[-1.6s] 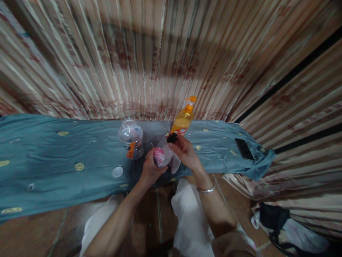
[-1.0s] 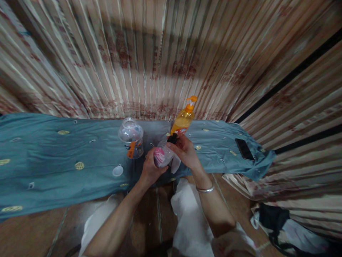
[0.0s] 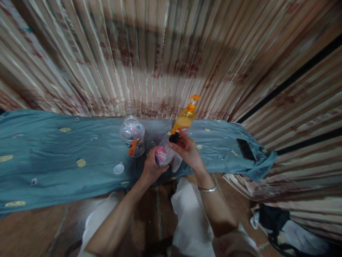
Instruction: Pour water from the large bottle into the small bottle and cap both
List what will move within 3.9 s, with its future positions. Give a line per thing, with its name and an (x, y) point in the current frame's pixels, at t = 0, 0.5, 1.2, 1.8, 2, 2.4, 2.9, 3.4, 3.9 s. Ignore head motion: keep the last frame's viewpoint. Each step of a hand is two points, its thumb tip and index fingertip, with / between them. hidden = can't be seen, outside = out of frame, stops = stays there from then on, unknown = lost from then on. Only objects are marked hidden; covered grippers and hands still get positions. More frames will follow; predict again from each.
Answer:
small bottle with pink label: (165, 153) (166, 153) (166, 153) (166, 153) (166, 153) (167, 153) (166, 152) (167, 148) (182, 138)
black bottle cap: (174, 138) (174, 138) (174, 138) (175, 138) (175, 138) (176, 137) (176, 137) (175, 133) (190, 122)
left hand: (166, 165)/(158, 148) (166, 165)/(158, 148) (166, 166)/(158, 148) (166, 165)/(159, 148) (167, 165)/(159, 148) (166, 165)/(160, 148) (167, 163)/(159, 147) (170, 159)/(158, 143) (180, 147)/(172, 131)
right hand: (169, 144)/(173, 137) (172, 144)/(174, 132) (170, 142)/(173, 137) (172, 144)/(173, 133) (171, 142)/(173, 134) (171, 141)/(173, 134) (171, 140)/(174, 134) (163, 145)/(173, 133) (178, 137)/(183, 127)

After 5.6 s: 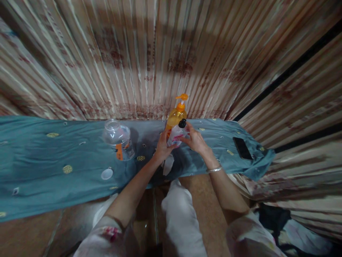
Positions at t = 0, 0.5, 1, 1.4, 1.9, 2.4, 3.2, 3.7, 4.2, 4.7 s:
large clear bottle with orange label: (119, 140) (119, 140) (121, 139) (123, 139) (135, 152) (127, 144) (132, 150) (137, 147) (132, 145) (128, 145)
crumpled white cloth: (168, 165) (168, 165) (147, 147) (108, 140) (78, 138) (94, 140) (85, 148) (128, 141) (122, 153) (115, 166)
left hand: (176, 145)/(171, 131) (139, 161)/(109, 145) unknown
right hand: (178, 137)/(185, 122) (157, 166)/(162, 148) (158, 145)/(156, 138) (134, 135)/(128, 124) (125, 125)/(117, 132) (132, 148)/(129, 131) (121, 142)/(121, 144) (134, 133)/(130, 133) unknown

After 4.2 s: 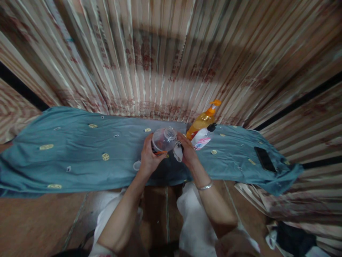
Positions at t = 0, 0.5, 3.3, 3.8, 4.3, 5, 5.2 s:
large clear bottle with orange label: (164, 141) (160, 141) hidden hidden (141, 140) (149, 140) (150, 140)
white bottle cap: (137, 166) (137, 166) (137, 166) (138, 166) (159, 132) (147, 133) (148, 134)
crumpled white cloth: (177, 144) (170, 154) (172, 154) (176, 160) stops

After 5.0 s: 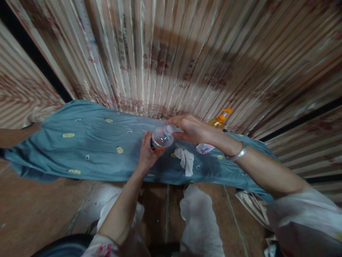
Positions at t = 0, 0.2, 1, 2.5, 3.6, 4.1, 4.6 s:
large clear bottle with orange label: (162, 138) (163, 138) (163, 139) (159, 136) hidden (164, 130) (165, 130)
white bottle cap: (169, 130) (169, 131) (169, 129) (164, 125) (166, 123) (170, 114) (170, 113)
right hand: (174, 133)/(165, 128) (175, 135)/(165, 130) (169, 133)/(174, 130) (160, 130)/(166, 122) (161, 130)/(166, 122) (168, 120)/(168, 112) (168, 121)/(167, 111)

